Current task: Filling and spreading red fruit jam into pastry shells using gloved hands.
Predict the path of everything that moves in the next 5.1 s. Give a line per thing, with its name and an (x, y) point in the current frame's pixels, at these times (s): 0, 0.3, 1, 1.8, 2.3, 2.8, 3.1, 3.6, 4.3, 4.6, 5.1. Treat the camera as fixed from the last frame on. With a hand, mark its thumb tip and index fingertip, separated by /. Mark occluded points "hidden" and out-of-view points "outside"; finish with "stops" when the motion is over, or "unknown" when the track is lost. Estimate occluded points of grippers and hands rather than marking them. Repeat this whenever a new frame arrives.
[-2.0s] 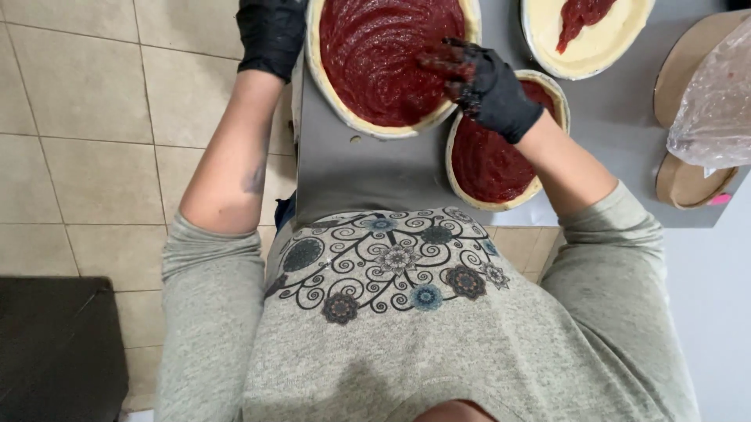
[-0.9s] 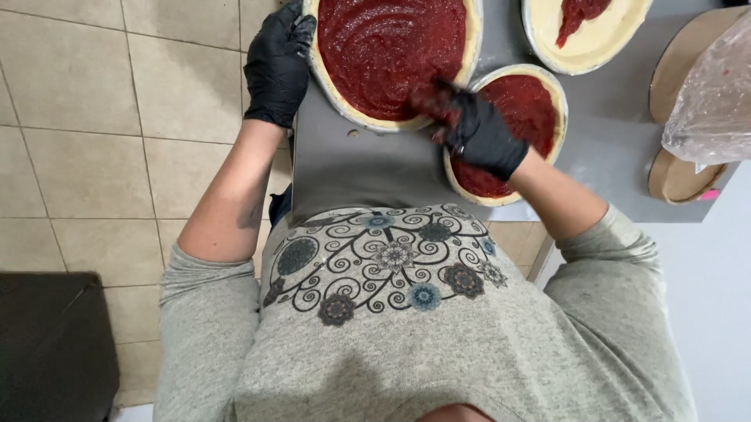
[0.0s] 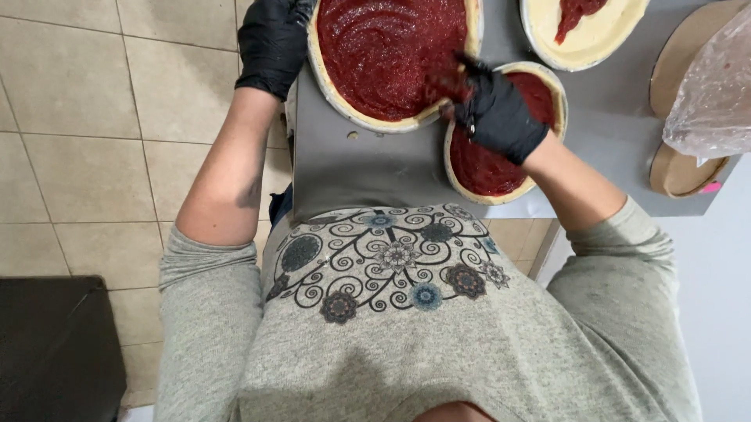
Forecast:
large jam-filled pastry shell in metal pan: (394, 43) (390, 47) (429, 20) (596, 32) stops
medium jam-filled pastry shell in metal pan: (505, 134) (505, 134) (505, 134) (498, 116) (399, 151) (356, 150) (226, 94) stops
small pastry shell with jam in metal pan: (583, 14) (583, 14) (583, 14) (583, 14) (583, 14) (583, 14) (583, 14) (583, 14) (583, 14) (583, 14) outside
plastic-lined cardboard jam tub: (710, 80) (710, 80) (710, 80) (710, 80) (710, 80) (710, 80) (710, 80) (626, 64) outside outside outside
left hand: outside outside (299, 10)/outside (397, 133)/(400, 106) (317, 134)/(311, 122) (284, 101)/(273, 98) (331, 79)/(330, 57) (576, 144)/(609, 41) (632, 76)/outside (592, 76)/outside (437, 34)/outside
right hand: (444, 115)/(430, 84) (436, 118)/(418, 97) (568, 62)/(511, 14) outside outside/(732, 65) outside outside outside (697, 41)/(738, 4) (684, 50)/(708, 15) (712, 24)/outside

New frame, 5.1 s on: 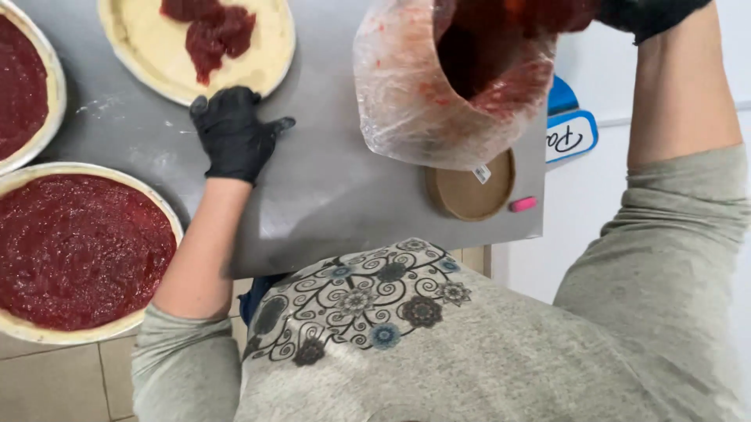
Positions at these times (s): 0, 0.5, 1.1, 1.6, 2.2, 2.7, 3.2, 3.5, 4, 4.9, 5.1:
small pastry shell with jam in metal pan: (199, 30) (315, 86) (323, 91) (323, 91) (314, 102) stops
left hand: (300, 121)/(262, 97) (353, 180)/(336, 148) (311, 173)/(302, 160) (317, 177)/(313, 166) (303, 155)/(306, 153) (300, 157)/(303, 151) (300, 158)/(303, 152) (300, 160)/(294, 146) (303, 159)/(300, 148) stops
right hand: (503, 69)/(500, 45) (420, 97)/(408, 85) (358, 83)/(345, 60) (378, 50)/(360, 47) (336, 160)/(319, 106) (331, 147)/(323, 98) (348, 119)/(337, 76) (316, 113)/(312, 82) (317, 132)/(303, 87) (358, 71)/(343, 50) (318, 132)/(308, 68)

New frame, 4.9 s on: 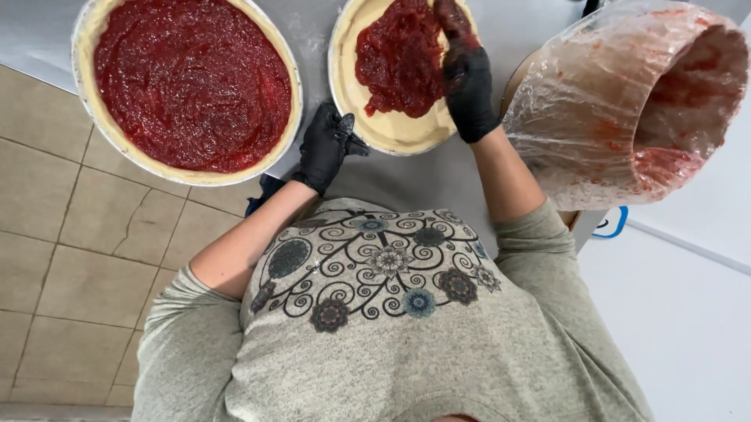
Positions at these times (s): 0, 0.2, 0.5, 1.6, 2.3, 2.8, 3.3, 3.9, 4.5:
left hand: (350, 115)/(351, 101) (350, 115)/(353, 105) (349, 115)/(350, 103) (349, 117)/(351, 104) (350, 117)/(352, 105) (351, 117)/(354, 107) (350, 118)/(351, 101) (351, 115)/(353, 107) (348, 116)/(328, 80)
right hand: (446, 55)/(442, 26) (379, 97)/(405, 27) (405, 79)/(416, 28) (370, 146)/(386, 76) (370, 100)/(402, 45) (390, 93)/(408, 42) (367, 120)/(390, 59) (404, 72)/(413, 25) (342, 99)/(358, 37)

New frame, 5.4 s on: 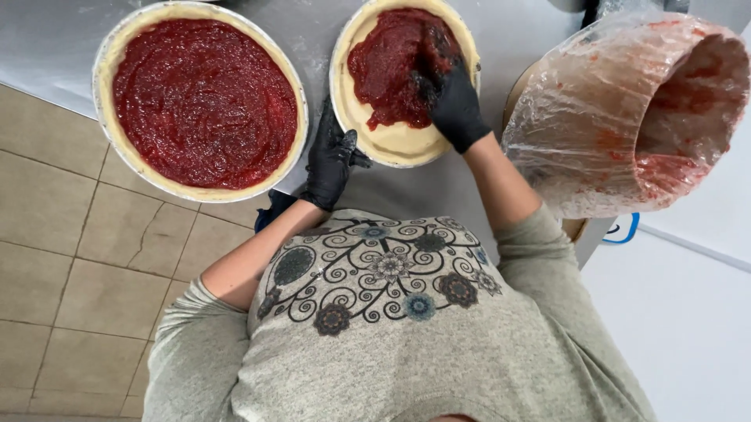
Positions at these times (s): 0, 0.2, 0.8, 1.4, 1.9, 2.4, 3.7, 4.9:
small pastry shell with jam in metal pan: (405, 81) (404, 80) (409, 76) (419, 79) (418, 75) (417, 71) (420, 79) (420, 72)
left hand: (352, 134)/(331, 98) (353, 135)/(331, 97) (343, 117)/(326, 88) (371, 135)/(352, 97) (370, 133)/(350, 95) (372, 128)/(350, 92) (362, 116)/(335, 66) (380, 140)/(349, 100)
right hand: (412, 77)/(416, 38) (380, 78)/(402, 31) (411, 142)/(425, 87) (390, 167)/(377, 118) (422, 67)/(415, 34) (441, 92)/(446, 63) (442, 83)/(443, 53) (445, 103)/(446, 70)

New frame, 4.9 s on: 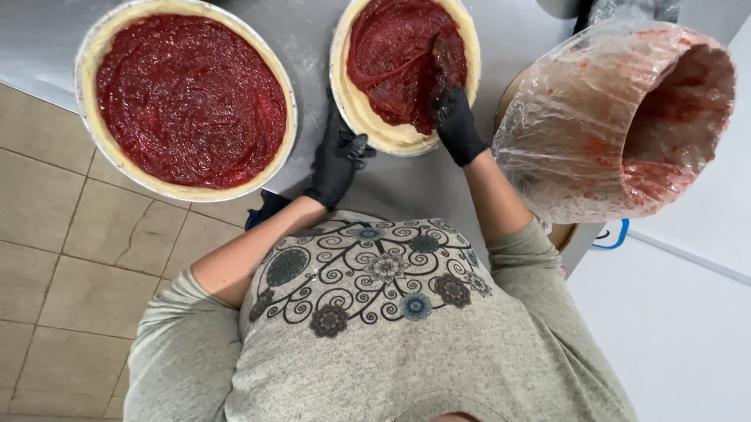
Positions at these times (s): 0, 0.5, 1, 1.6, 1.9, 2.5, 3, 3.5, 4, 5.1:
small pastry shell with jam in metal pan: (405, 69) (403, 74) (404, 80) (400, 84) (404, 83) (395, 85) stops
left hand: (363, 136)/(334, 94) (337, 90)/(321, 19) (346, 35)/(349, 29) (349, 39)/(367, 10) (348, 39)/(356, 15) (341, 43)/(358, 12) (344, 44)/(362, 10) (317, 65)/(329, 31) (446, 169)/(446, 130) (454, 184)/(451, 174)
right hand: (429, 105)/(431, 73) (404, 152)/(389, 130) (376, 127)/(361, 105) (444, 61)/(438, 45) (380, 94)/(391, 50) (404, 76)/(407, 56) (346, 122)/(346, 67) (435, 125)/(403, 86) (524, 58)/(445, 27) (472, 57)/(464, 21)

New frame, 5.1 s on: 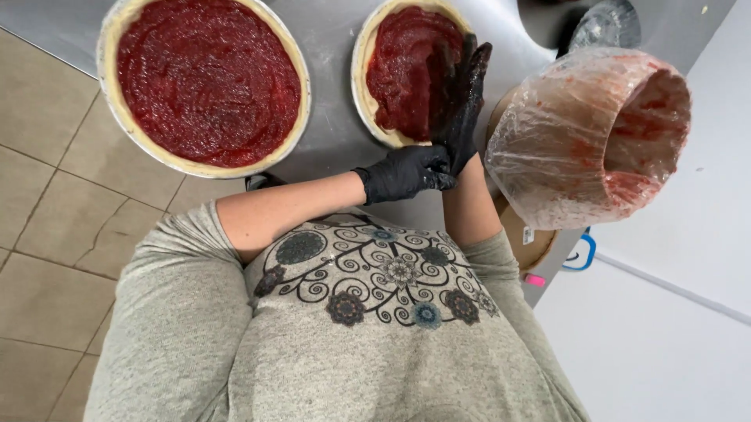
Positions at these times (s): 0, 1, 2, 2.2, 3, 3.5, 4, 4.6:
left hand: (451, 182)/(448, 173) (362, 118)/(353, 91) (358, 22)/(364, 14) (360, 25)/(364, 15) (352, 18)/(350, 8) stops
right hand: (479, 65)/(472, 35) (441, 82)/(445, 54) (383, 128)/(395, 66) (379, 127)/(382, 63) (403, 59)/(434, 28) (356, 83)/(366, 34) (370, 122)/(364, 76) (406, 54)/(407, 20)

